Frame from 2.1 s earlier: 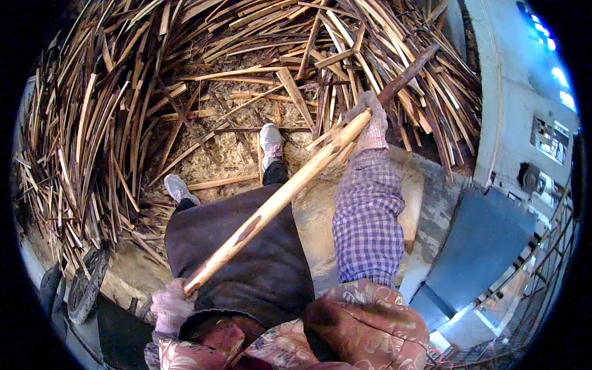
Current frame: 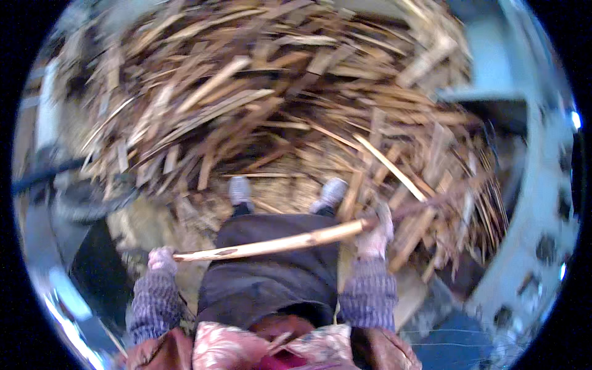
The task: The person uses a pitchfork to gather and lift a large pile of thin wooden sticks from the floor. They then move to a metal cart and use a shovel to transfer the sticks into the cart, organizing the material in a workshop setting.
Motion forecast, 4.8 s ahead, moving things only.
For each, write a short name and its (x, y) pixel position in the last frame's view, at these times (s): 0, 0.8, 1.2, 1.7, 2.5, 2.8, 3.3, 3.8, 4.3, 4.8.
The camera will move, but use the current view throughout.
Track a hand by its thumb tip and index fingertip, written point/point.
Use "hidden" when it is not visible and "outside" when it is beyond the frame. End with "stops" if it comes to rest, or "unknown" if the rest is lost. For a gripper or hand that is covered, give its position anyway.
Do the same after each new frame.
wooden-handled pitchfork: (328, 235) (393, 237) (410, 226) (356, 240) (393, 223) (349, 229) (305, 243) (417, 207) (405, 204) (338, 219)
left hand: (176, 262)/(173, 256) (226, 272)/(218, 259) (293, 270)/(281, 257) (206, 261)/(199, 247) (229, 262)/(223, 252) (182, 244)/(183, 229) (125, 238)/(125, 232) (271, 241)/(264, 228) (259, 255)/(248, 245) (183, 253)/(174, 240)
right hand: (380, 209)/(376, 201) (422, 218)/(417, 219) (436, 202)/(431, 205) (406, 220)/(401, 222) (433, 200)/(427, 205) (408, 209)/(401, 213) (336, 227)/(338, 226) (440, 188)/(437, 192) (431, 184)/(426, 187) (398, 193)/(392, 196)

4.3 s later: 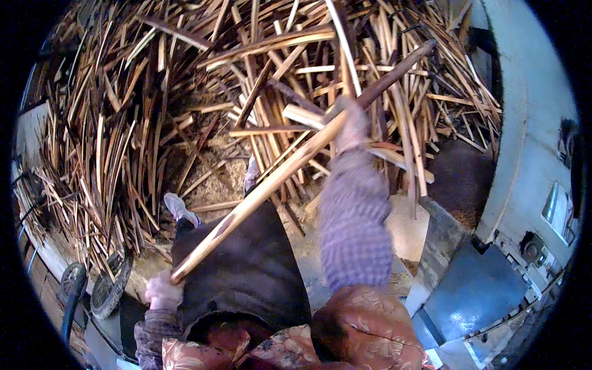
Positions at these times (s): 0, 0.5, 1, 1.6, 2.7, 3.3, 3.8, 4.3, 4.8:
wooden-handled pitchfork: (307, 152) (218, 223) (199, 233) (298, 144) (257, 164) (222, 205) (211, 218) (229, 211) (284, 165)
left hand: (184, 284)/(173, 278) (154, 299)/(146, 292) (124, 301)/(120, 297) (191, 267)/(181, 262) (155, 274)/(147, 268) (156, 301)/(147, 293) (137, 303)/(130, 299) (140, 305)/(135, 305) (161, 273)/(152, 264)
right hand: (342, 100)/(339, 107) (270, 154)/(273, 157) (175, 223)/(187, 219) (323, 101)/(333, 110) (282, 117)/(286, 122) (272, 128)/(273, 132) (215, 186)/(221, 186) (227, 190)/(230, 193) (336, 110)/(333, 118)

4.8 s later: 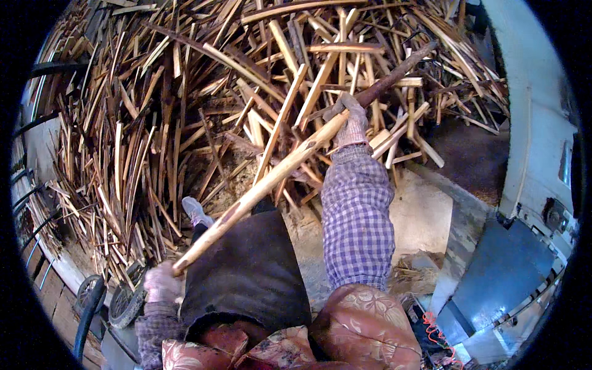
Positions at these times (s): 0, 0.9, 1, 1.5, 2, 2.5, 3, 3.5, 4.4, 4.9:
wooden-handled pitchfork: (305, 151) (244, 224) (229, 246) (182, 273) (164, 287) (165, 270) (166, 268) (196, 239) (152, 245) (184, 204)
left hand: (186, 276)/(176, 268) (184, 321)/(177, 316) (176, 326)/(171, 321) (150, 331)/(145, 328) (132, 353)/(131, 347) (121, 334)/(121, 333) (117, 323)/(114, 321) (128, 300)/(124, 295) (109, 308)/(102, 301) (106, 283)/(99, 277)
right hand: (347, 95)/(346, 102) (306, 128)/(306, 133) (290, 145)/(291, 153) (225, 200)/(229, 210) (234, 173)/(235, 181) (259, 137)/(267, 138) (164, 235)/(168, 240) (197, 205)/(199, 209) (216, 169)/(216, 175) (212, 169)/(212, 174)

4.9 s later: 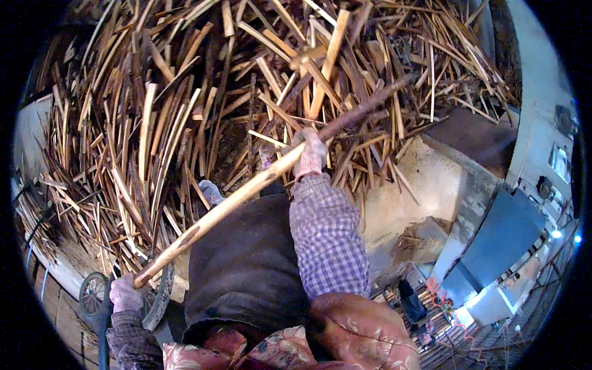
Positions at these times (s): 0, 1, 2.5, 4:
wooden-handled pitchfork: (273, 172) (248, 271) (237, 326) (252, 257)
left hand: (147, 291)/(133, 284) (177, 335)/(160, 318) (201, 369)/(184, 356) (170, 325)/(159, 315)
right hand: (305, 134)/(303, 140) (269, 235)/(264, 241) (268, 283)/(264, 288) (277, 236)/(274, 242)

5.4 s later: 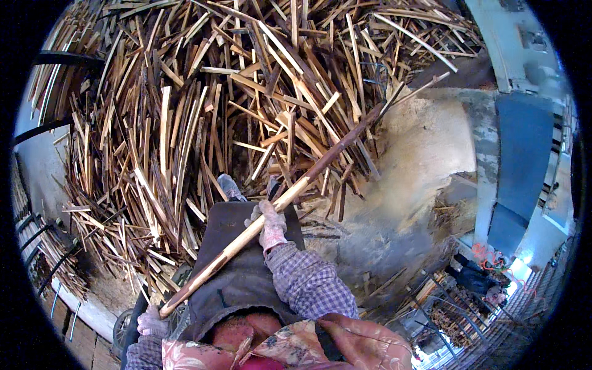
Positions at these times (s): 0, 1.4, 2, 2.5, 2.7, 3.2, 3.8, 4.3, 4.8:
wooden-handled pitchfork: (291, 193) (412, 65) (398, 79) (407, 71) (404, 69) (366, 110) (330, 140) (413, 52) (391, 82)
left hand: (166, 320)/(157, 311) (390, 107)/(384, 111) (369, 155)/(371, 149) (383, 133)/(386, 132) (384, 130)/(382, 129) (318, 216)/(303, 215) (217, 296)/(210, 289) (393, 101)/(377, 94) (321, 160)/(311, 149)
right hand: (263, 202)/(262, 206) (396, 69)/(396, 72) (380, 89)/(379, 97) (391, 83)/(390, 89) (387, 80)/(387, 86) (330, 142)/(329, 153) (292, 160)/(291, 168) (401, 49)/(401, 53) (373, 97)/(375, 106)

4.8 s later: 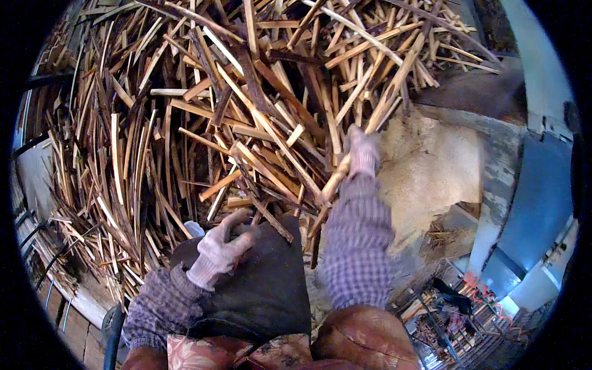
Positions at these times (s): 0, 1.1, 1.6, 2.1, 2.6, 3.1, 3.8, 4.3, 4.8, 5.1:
wooden-handled pitchfork: (384, 104) (397, 140) (336, 175) (321, 206) (277, 186) (263, 244) (257, 146) (259, 159) (247, 211) (259, 194)
left hand: (253, 239)/(247, 215) (343, 232)/(346, 233) (246, 330)/(244, 330) (250, 324)/(245, 326) (199, 334)/(195, 331) (213, 345)/(210, 343) (169, 282)/(164, 271) (223, 252)/(213, 240) (181, 322)/(169, 309) (187, 311)/(173, 297)
right hand: (354, 126)/(358, 136) (347, 157)/(346, 162) (238, 261)/(255, 251) (348, 119)/(345, 124) (276, 148)/(275, 152) (294, 148)/(293, 160) (235, 143)/(237, 145) (280, 115)/(278, 121) (229, 210)/(229, 211) (262, 156)/(263, 167)

